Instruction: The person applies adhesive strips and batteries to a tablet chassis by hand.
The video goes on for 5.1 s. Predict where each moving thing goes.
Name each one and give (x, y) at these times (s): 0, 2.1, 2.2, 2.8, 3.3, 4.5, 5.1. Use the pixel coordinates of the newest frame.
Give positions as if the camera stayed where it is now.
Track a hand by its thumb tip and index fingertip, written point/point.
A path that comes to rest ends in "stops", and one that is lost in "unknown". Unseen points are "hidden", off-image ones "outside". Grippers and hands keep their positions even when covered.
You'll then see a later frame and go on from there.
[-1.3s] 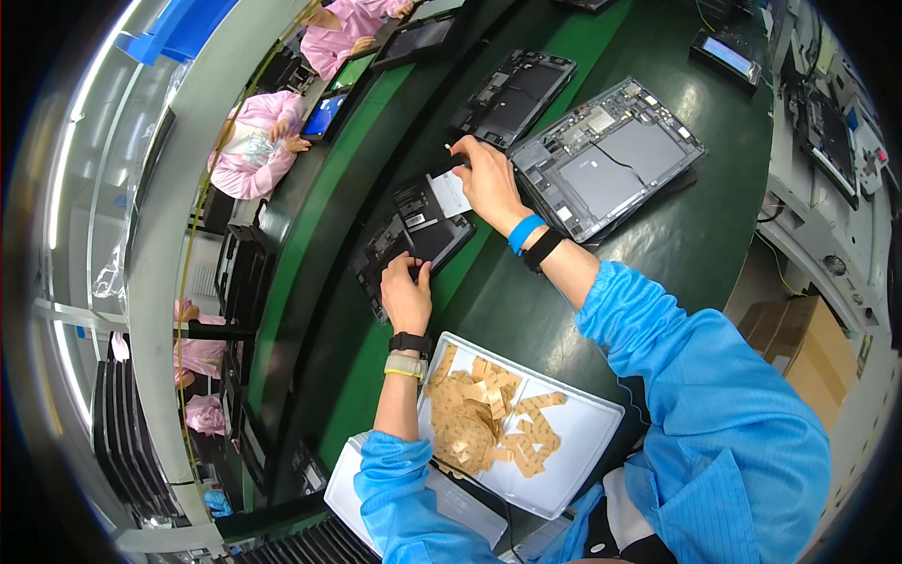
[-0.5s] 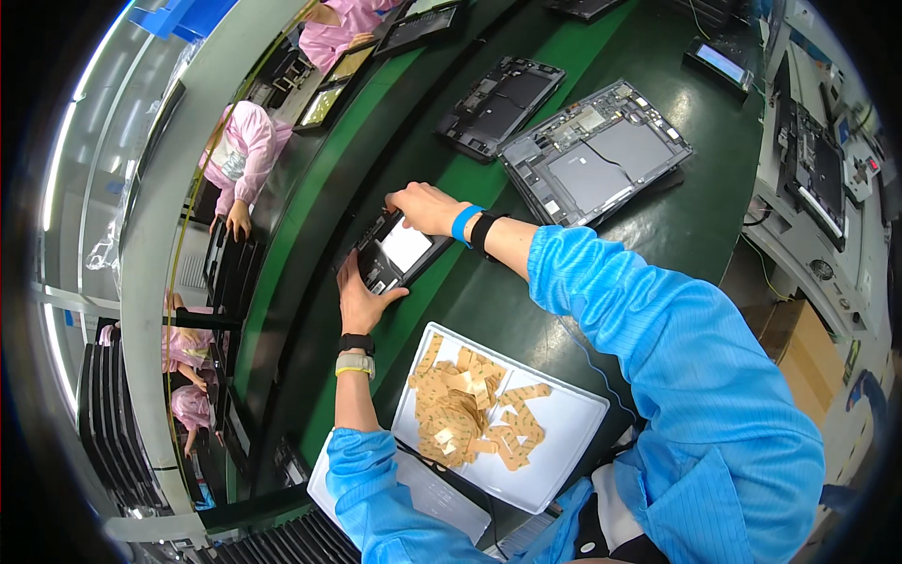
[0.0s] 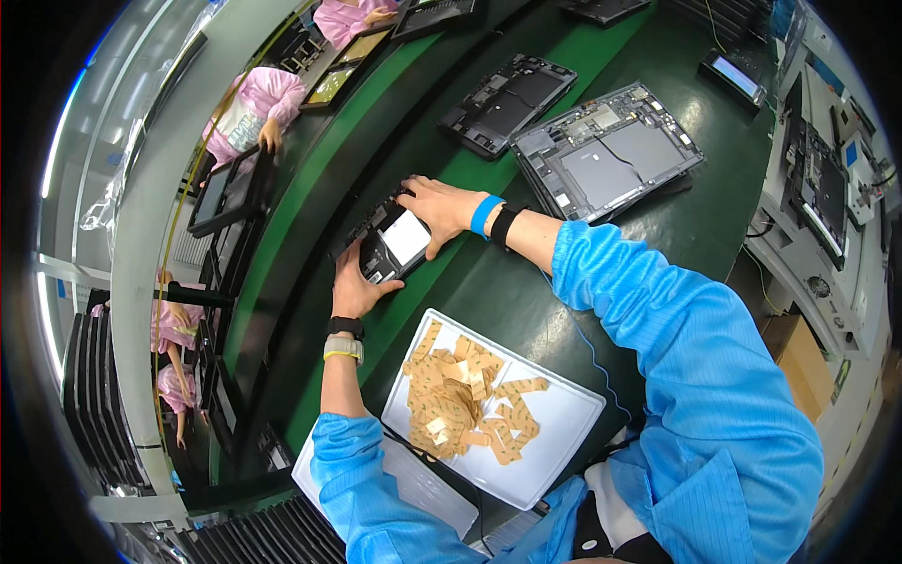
black battery with white label: (393, 245) (323, 369) stops
black battery with white label: hidden (395, 551) (395, 551) (356, 532) (362, 359) (369, 352) (346, 363)
black tablet chassis: (389, 240) (316, 362) stops
left hand: (399, 285)/(361, 238) (384, 506)/(367, 495) (387, 526)/(368, 514) (354, 531)/(328, 529) (357, 349)/(327, 332) (392, 345)/(352, 324) (343, 352)/(341, 323)
right hand: (429, 251)/(402, 200) (450, 286)/(424, 272) (449, 286)/(424, 272) (451, 282)/(422, 267) (378, 294)/(358, 285) (390, 341)/(380, 335) (387, 344)/(378, 341)

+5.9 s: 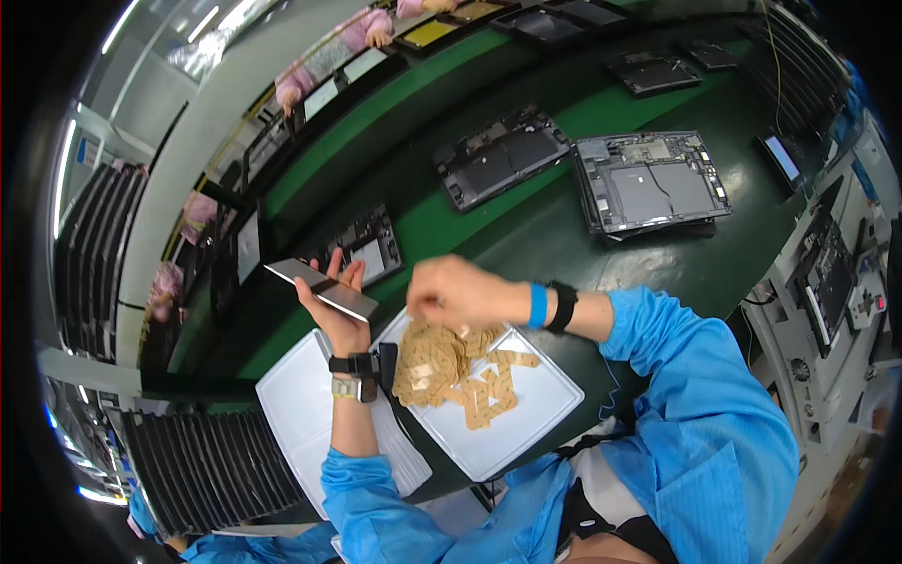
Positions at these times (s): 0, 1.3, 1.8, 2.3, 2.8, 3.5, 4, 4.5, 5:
black battery with white label: (323, 288) (573, 94) (507, 142) (471, 176) (454, 200) (444, 212) (429, 226) (411, 238) (370, 264)
black tablet chassis: (500, 157) (465, 187) (453, 195) (453, 195) (444, 198) (433, 204) (418, 214) (405, 221) (378, 241)
left hand: (295, 281)/(318, 257) (454, 231)/(443, 196) (454, 212)/(438, 189) (431, 207)/(412, 182) (449, 241)/(411, 187) (440, 246)/(405, 199) (445, 246)/(405, 207) (440, 248)/(406, 215) (407, 253)/(378, 229)
right hand: (427, 309)/(423, 310) (534, 124)/(518, 87) (505, 160)/(491, 122) (495, 159)/(491, 138) (466, 177)/(462, 163) (475, 227)/(450, 172) (462, 232)/(450, 184) (449, 241)/(435, 199) (453, 235)/(448, 224)

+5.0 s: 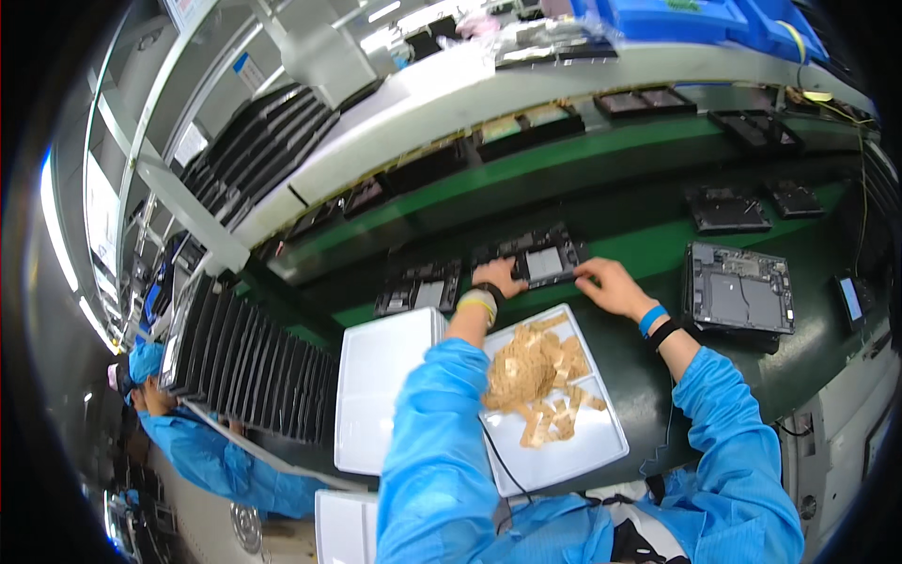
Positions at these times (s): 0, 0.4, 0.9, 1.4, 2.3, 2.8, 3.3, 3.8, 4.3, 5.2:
black battery with white label: hidden hidden hidden (410, 409) (410, 409) (399, 370) (559, 278) (548, 273) (538, 278) (514, 267)
white plastic tray: (378, 391) (378, 391) (376, 390) (300, 527) (394, 525) hidden hidden hidden hidden hidden
tan adhesive backing strip: hidden hidden hidden hidden hidden hidden hidden (563, 260) (546, 269) (535, 298)
left hand: (532, 286)/(514, 258) (393, 325)/(379, 315) (316, 393)/(314, 396) outside (391, 449)/(379, 413) (379, 369)/(368, 343) (533, 271)/(525, 247) (531, 266)/(517, 245) (539, 272)/(527, 250) (501, 253)/(499, 243)
right hand: (580, 283)/(579, 274) (590, 278)/(586, 271) (601, 255)/(578, 235) (649, 250)/(626, 233) (598, 275)/(581, 268) (543, 312)/(530, 297) (571, 254)/(575, 242) (572, 260)/(567, 253) (562, 273)/(556, 268) (547, 309)/(541, 299)

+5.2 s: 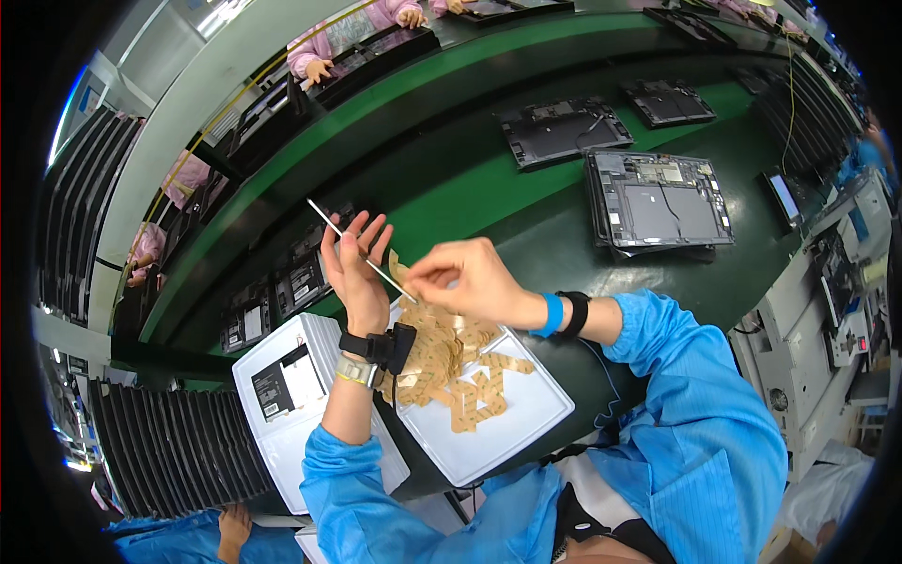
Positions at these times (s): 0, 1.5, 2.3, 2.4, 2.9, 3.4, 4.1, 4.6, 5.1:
black battery with white label: (359, 251) (645, 93) (472, 137) (474, 145) (454, 158) (446, 186) (436, 199) (429, 206) (419, 212)
black tablet chassis: (564, 131) (534, 144) (448, 186) (448, 186) (448, 186) (448, 186) (436, 191) (425, 194) (414, 199)
left hand: (342, 232)/(342, 214) (487, 184)/(514, 153) (464, 201)/(453, 194) (464, 200)/(455, 195) (430, 192)/(424, 191) (426, 209)/(409, 177) (419, 240)/(400, 180) (413, 246)/(395, 186) (416, 247)/(392, 202)
right hand: (421, 284)/(409, 275) (690, 115)/(692, 73) (505, 133)/(505, 107) (506, 140)/(508, 117) (493, 154)/(493, 131) (472, 169)/(466, 147) (465, 193)/(454, 162) (466, 227)/(446, 167) (455, 229)/(452, 194)

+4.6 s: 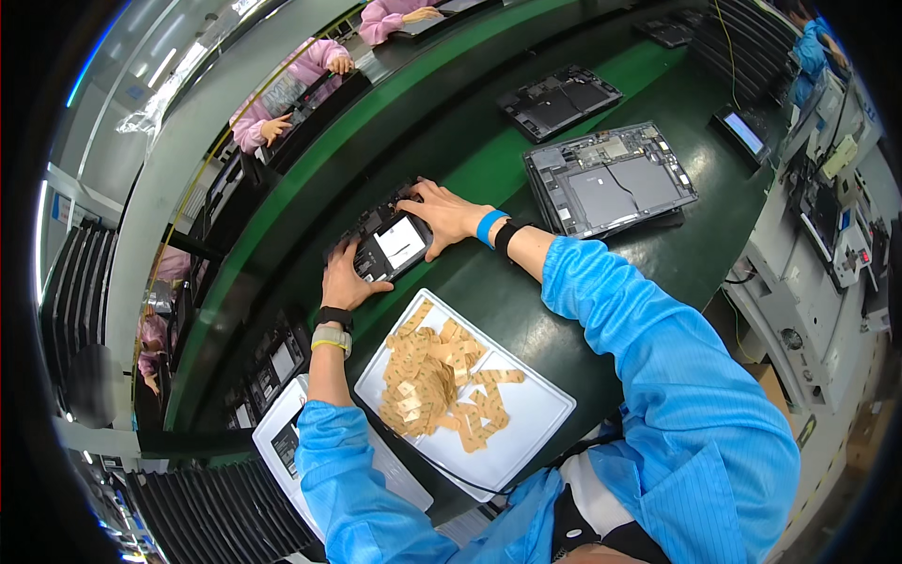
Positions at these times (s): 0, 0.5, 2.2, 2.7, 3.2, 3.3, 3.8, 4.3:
black battery with white label: (390, 248) (383, 256) hidden hidden (349, 307) stops
black battery with white label: (287, 443) (287, 443) (340, 322) (336, 304) (331, 320) (327, 321) (300, 329) (245, 342)
black tablet chassis: (383, 238) (375, 246) (348, 299) stops
tan adhesive backing strip: hidden hidden hidden hidden hidden (348, 312) (351, 327) (402, 356)
left hand: (388, 288)/(356, 236) (391, 288)/(359, 251) (338, 314)/(298, 286) (330, 297)/(299, 284) (301, 298)/(304, 283) (302, 299)/(302, 284) (265, 317)/(283, 286) (212, 331)/(239, 288)
right hand: (431, 257)/(397, 206) (422, 262)/(410, 230) (363, 262)/(349, 256) (358, 286)/(347, 274) (358, 317)/(354, 308) (357, 335)/(351, 325) (365, 355)/(353, 349) (413, 358)/(410, 357)

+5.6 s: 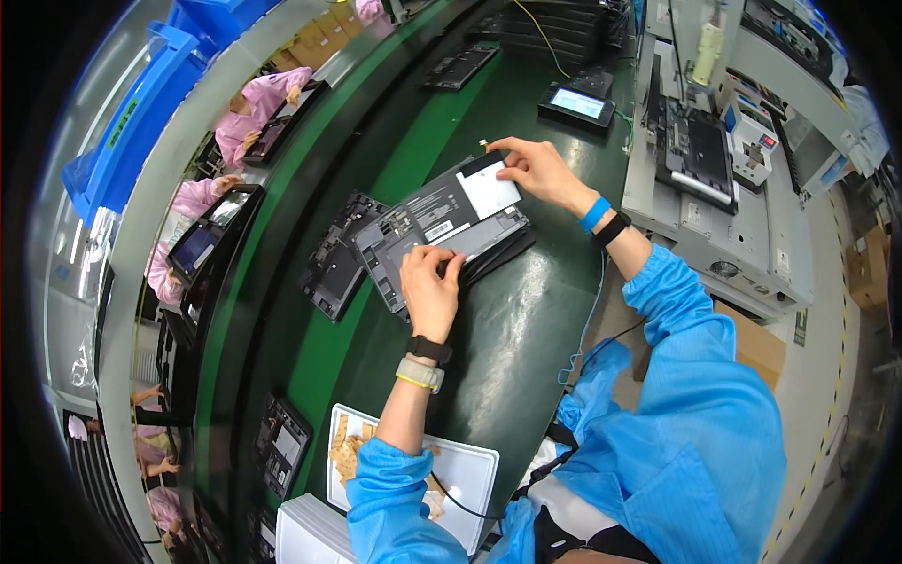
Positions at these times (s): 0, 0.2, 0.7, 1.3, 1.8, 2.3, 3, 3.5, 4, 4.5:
black battery with white label: (462, 199) (459, 230) (456, 235) (461, 234) (458, 235) (445, 213) (306, 365) (300, 399) stops
white plastic tray: (310, 543) (310, 543) (310, 543) (310, 543) (310, 543) (310, 543) (310, 543) outside outside outside
gray tablet chassis: (440, 237) (440, 237) (440, 237) (440, 237) (440, 237) (426, 211) (294, 359) (292, 397) (297, 402) (297, 402)
left hand: (458, 259)/(450, 258) (458, 260)/(448, 258) (459, 278)/(414, 222) (457, 275)/(416, 220) (451, 283)/(413, 243) (434, 262)/(402, 232) (273, 490)/(263, 477) outside outside outside
right hand: (501, 175)/(494, 151) (486, 203)/(474, 178) (482, 215)/(469, 186) (505, 247)/(474, 183) (505, 247)/(500, 200) (498, 161)/(490, 158) (307, 333)/(311, 307) (308, 371)/(307, 354) (323, 352)/(321, 342) (335, 354)/(326, 351)

